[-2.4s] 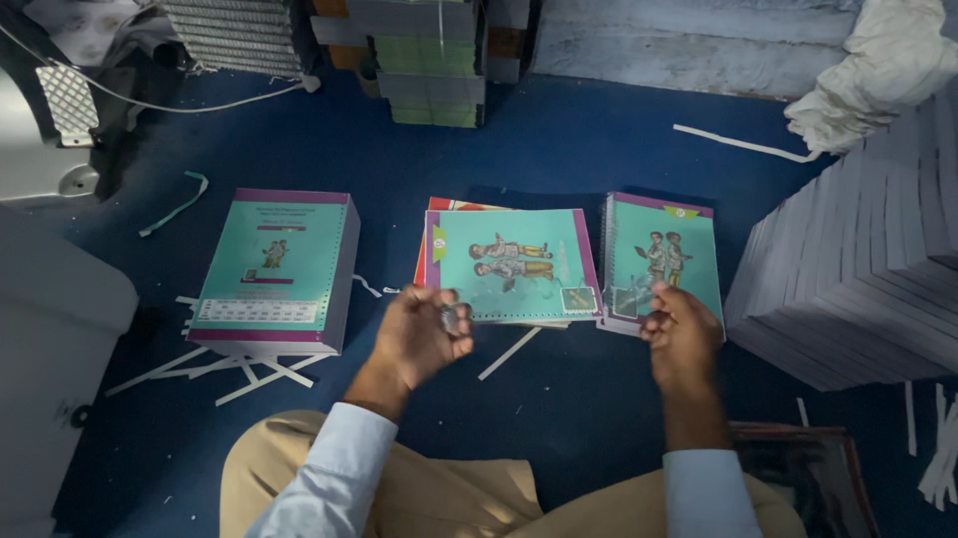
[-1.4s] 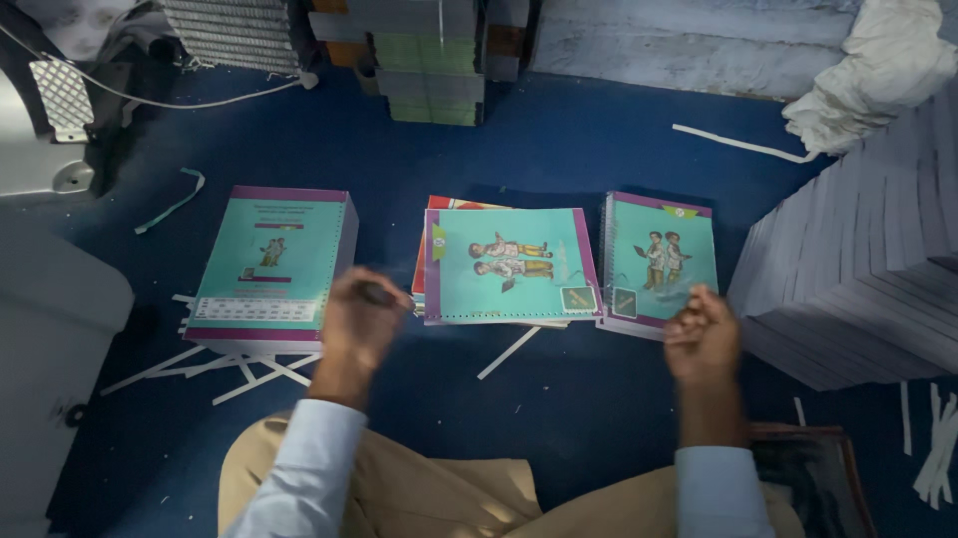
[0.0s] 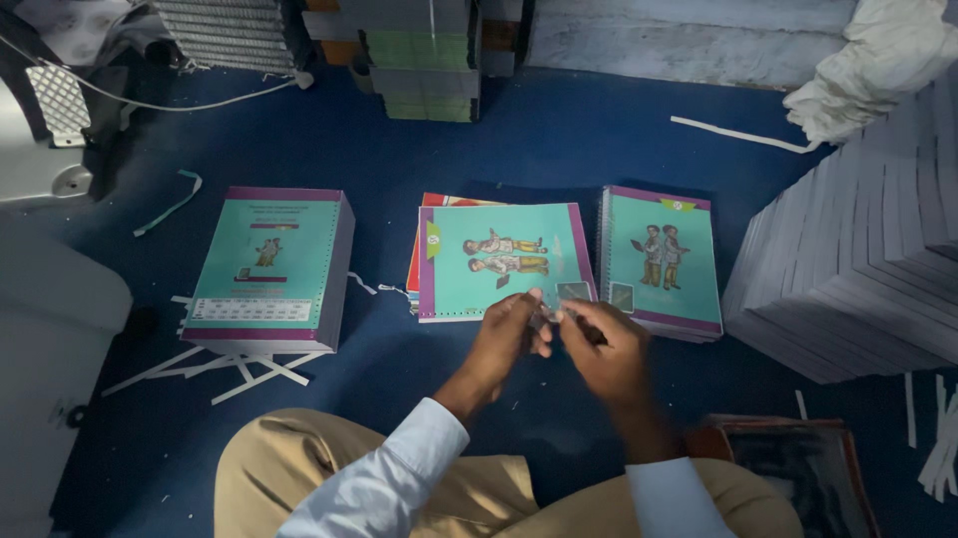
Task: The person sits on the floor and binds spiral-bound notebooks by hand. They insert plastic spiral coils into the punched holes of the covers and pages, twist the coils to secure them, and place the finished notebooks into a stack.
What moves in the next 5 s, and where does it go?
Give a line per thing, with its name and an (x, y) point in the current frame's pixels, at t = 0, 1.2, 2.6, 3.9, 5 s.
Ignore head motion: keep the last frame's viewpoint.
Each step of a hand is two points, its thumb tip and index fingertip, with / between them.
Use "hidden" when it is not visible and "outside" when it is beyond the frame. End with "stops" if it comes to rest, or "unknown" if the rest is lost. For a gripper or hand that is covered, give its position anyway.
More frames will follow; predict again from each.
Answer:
clear plastic spiral coil: (551, 315) (562, 312) (511, 279) (543, 309) (531, 313)
left hand: (533, 291)/(547, 318) (548, 313)/(533, 304) (294, 256)/(299, 263) (490, 299)/(500, 309) (506, 324)/(503, 322)
right hand: (567, 319)/(569, 301) (574, 310)/(574, 310) (693, 286)/(692, 293) (593, 304)/(594, 314) (557, 322)/(557, 324)

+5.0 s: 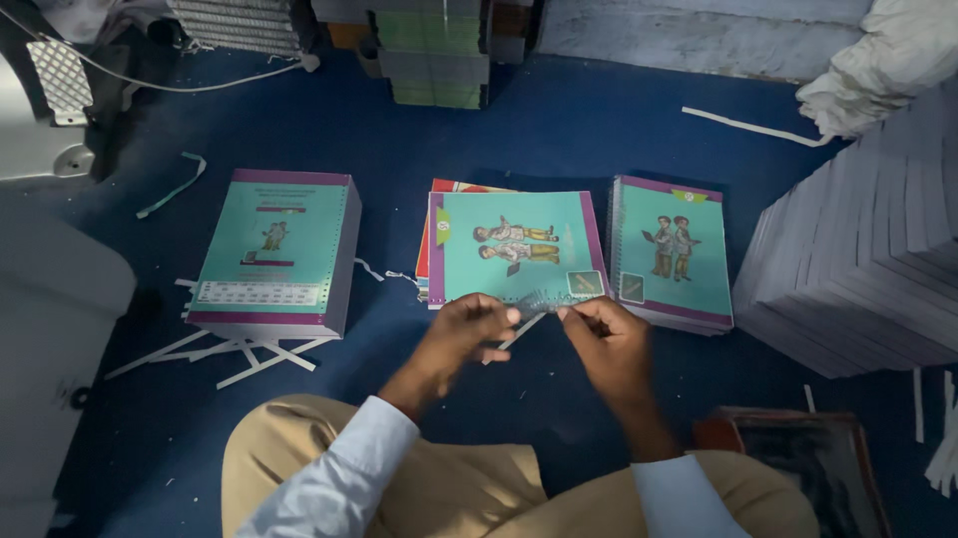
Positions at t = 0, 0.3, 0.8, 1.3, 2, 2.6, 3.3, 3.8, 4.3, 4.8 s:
clear plastic spiral coil: (539, 303) (542, 304) (553, 289) (521, 271) (527, 275) (525, 283) (508, 309) (519, 279) (475, 310) (462, 322)
left hand: (514, 314)/(510, 312) (519, 313)/(524, 316) (402, 248)/(409, 254) (292, 242)/(302, 237) (348, 250)/(358, 254) (456, 280)/(462, 288) (566, 291)/(532, 313) (492, 286)/(509, 273) (431, 308)/(449, 306) (461, 343)/(480, 306)
right hand: (564, 313)/(565, 315) (563, 315)/(566, 322) (683, 282)/(683, 290) (721, 283)/(720, 293) (698, 281)/(697, 289) (590, 285)/(590, 292) (504, 325)/(512, 321) (553, 310)/(552, 303) (506, 320)/(508, 299) (489, 331)/(486, 325)

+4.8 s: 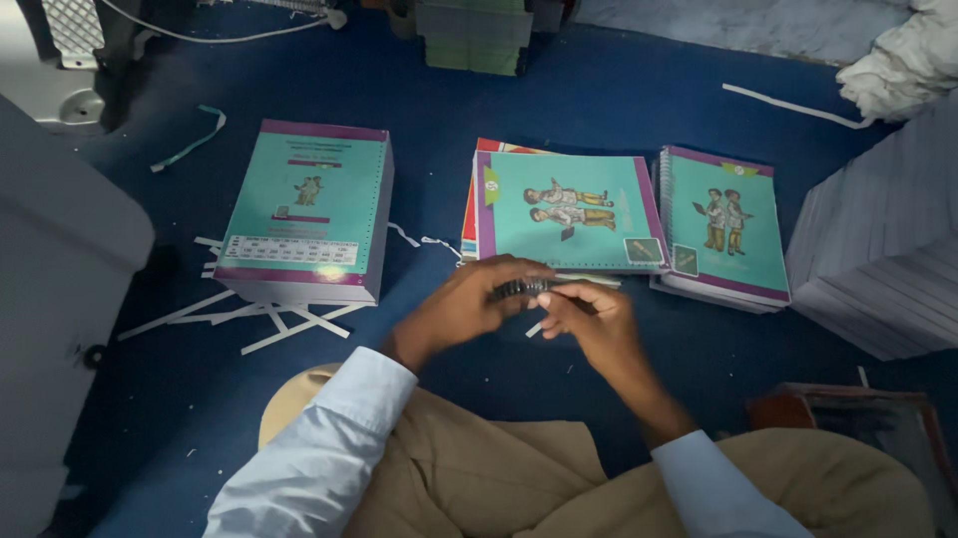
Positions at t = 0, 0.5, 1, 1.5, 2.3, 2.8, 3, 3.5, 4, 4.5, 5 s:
clear plastic spiral coil: (524, 287) (530, 285) (532, 282) (509, 269) (441, 277) (437, 281) (434, 280) (446, 289) (449, 286) (449, 285) (456, 292)
left hand: (529, 306)/(551, 268) (531, 303)/(543, 278) (528, 296)/(537, 274) (507, 287)/(506, 260) (471, 265)/(473, 271) (473, 263)/(474, 268) (471, 266)/(469, 266) (478, 271)/(476, 271) (478, 265)/(478, 271) (479, 266)/(476, 269) (481, 250)/(478, 272)
right hand: (548, 298)/(542, 292) (565, 285)/(550, 291) (572, 281)/(559, 287) (546, 295)/(541, 289) (528, 317)/(524, 317) (522, 317)/(520, 321) (522, 319)/(518, 322) (490, 291)/(489, 283) (486, 281)/(484, 277) stops

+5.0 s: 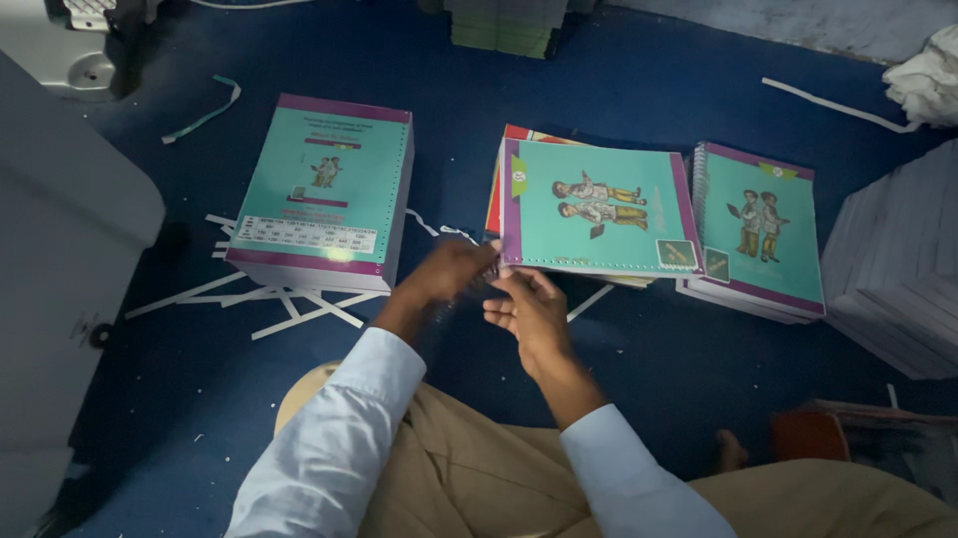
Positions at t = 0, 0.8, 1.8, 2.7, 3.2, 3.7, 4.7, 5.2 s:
left hand: (498, 244)/(493, 267) (501, 256)/(506, 265) (505, 251)/(505, 264) (500, 271)/(502, 253) (491, 247)/(495, 253) (497, 266)/(498, 265) (492, 268)/(492, 263) (490, 273)/(495, 261)
right hand: (504, 272)/(500, 272) (512, 273)/(505, 271) (510, 265)/(500, 272) (516, 254)/(501, 284) (502, 270)/(499, 276) (504, 263)/(498, 276) (510, 277)/(513, 276) (513, 275)/(512, 274)

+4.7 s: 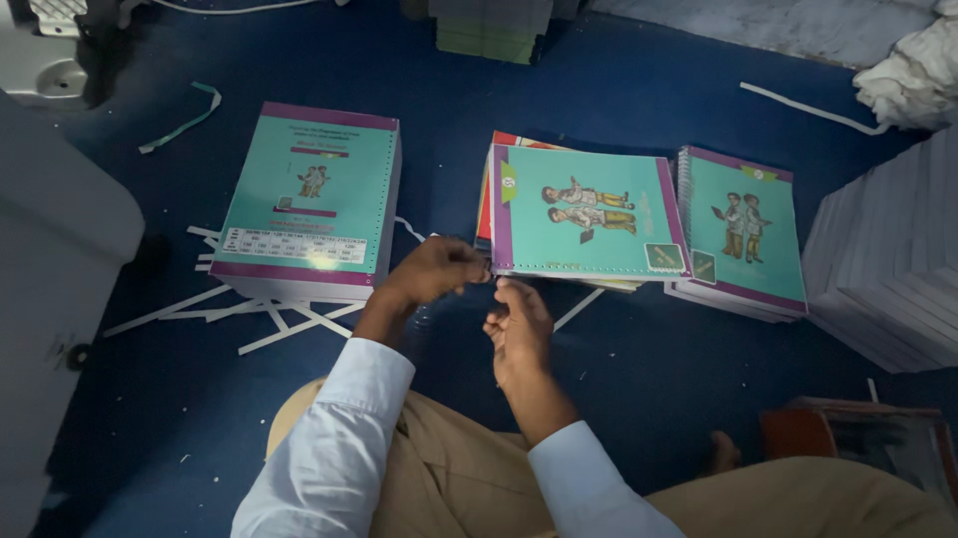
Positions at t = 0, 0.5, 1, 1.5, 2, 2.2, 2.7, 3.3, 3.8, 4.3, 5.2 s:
right hand: (502, 285)/(505, 284) (505, 282)/(504, 282) (509, 268)/(506, 276) (507, 269)/(501, 280) (511, 263)/(498, 276) (503, 273)/(503, 263) (504, 266)/(504, 277) (503, 269)/(500, 268) (518, 277)/(515, 272) (520, 262)/(509, 269) (514, 263)/(511, 269)

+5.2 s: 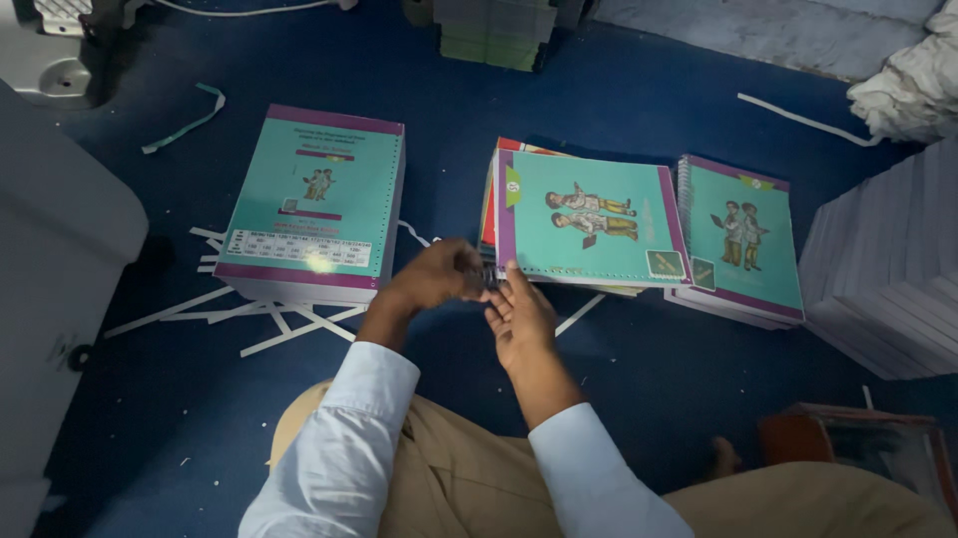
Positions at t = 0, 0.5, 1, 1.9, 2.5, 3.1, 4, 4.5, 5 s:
left hand: (490, 293)/(480, 269) (496, 287)/(481, 270) (489, 268)/(482, 280) (486, 289)/(483, 272) (486, 273)/(479, 271) (483, 300)/(482, 273) (481, 273)/(473, 286) (494, 283)/(480, 281) (490, 297)/(484, 278)

